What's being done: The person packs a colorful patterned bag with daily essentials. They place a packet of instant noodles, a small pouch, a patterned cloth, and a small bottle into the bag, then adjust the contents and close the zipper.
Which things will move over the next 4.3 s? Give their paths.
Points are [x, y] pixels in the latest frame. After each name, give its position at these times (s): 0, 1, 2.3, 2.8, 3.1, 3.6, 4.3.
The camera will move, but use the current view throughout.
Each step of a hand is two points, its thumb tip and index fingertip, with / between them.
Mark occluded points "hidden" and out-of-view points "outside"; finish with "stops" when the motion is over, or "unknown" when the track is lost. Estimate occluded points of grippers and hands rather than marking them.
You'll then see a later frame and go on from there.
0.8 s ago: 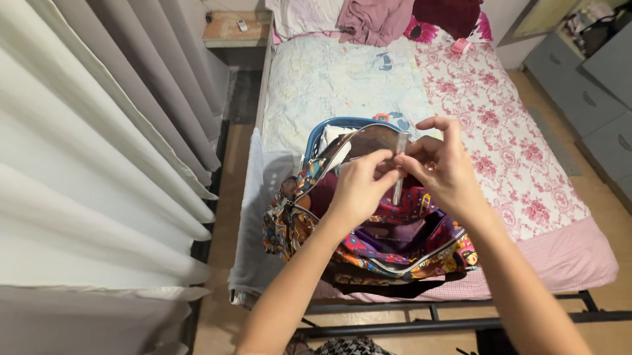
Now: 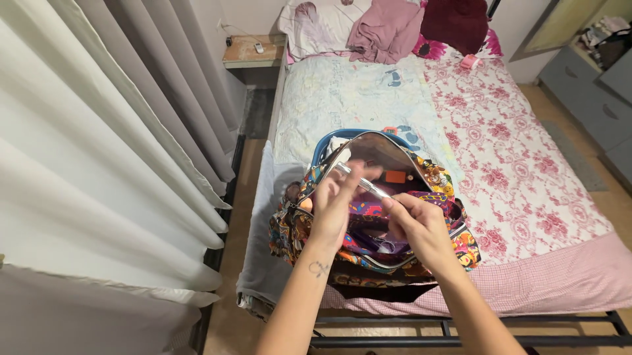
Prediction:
slim silver cosmetic tube: [367, 184] [374, 194] [399, 198] [406, 209] [393, 210] stops
left hand: [355, 172]/[363, 165] [342, 179]/[344, 182] [390, 214]/[387, 196] [389, 219]/[378, 213] [386, 219]/[377, 211] [387, 220]/[379, 210] [387, 221]/[382, 210]
right hand: [390, 200]/[385, 213] [421, 206]/[419, 188] [421, 203]/[425, 186] [442, 203]/[442, 191] [465, 201]/[482, 179] [488, 197]/[500, 186] [487, 220]/[507, 201]

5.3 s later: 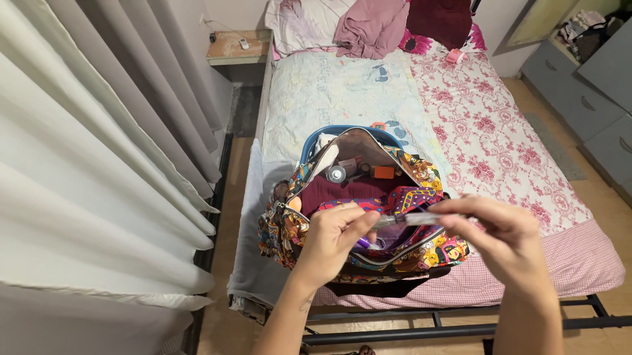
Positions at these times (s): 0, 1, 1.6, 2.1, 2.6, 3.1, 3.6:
slim silver cosmetic tube: [400, 220] [394, 195] [379, 196] [368, 197] [366, 180] [375, 211] [414, 255]
left hand: [378, 218]/[374, 229] [387, 200]/[386, 192] [299, 146]/[349, 125] [300, 136]/[353, 115] [307, 141]/[339, 142] [297, 147]/[340, 127] [311, 132]/[373, 113]
right hand: [444, 225]/[438, 208] [427, 205]/[420, 213] [461, 238]/[432, 248] [385, 222]/[385, 227] [389, 214]/[398, 218] [384, 243]/[385, 247] [391, 255]/[389, 252]

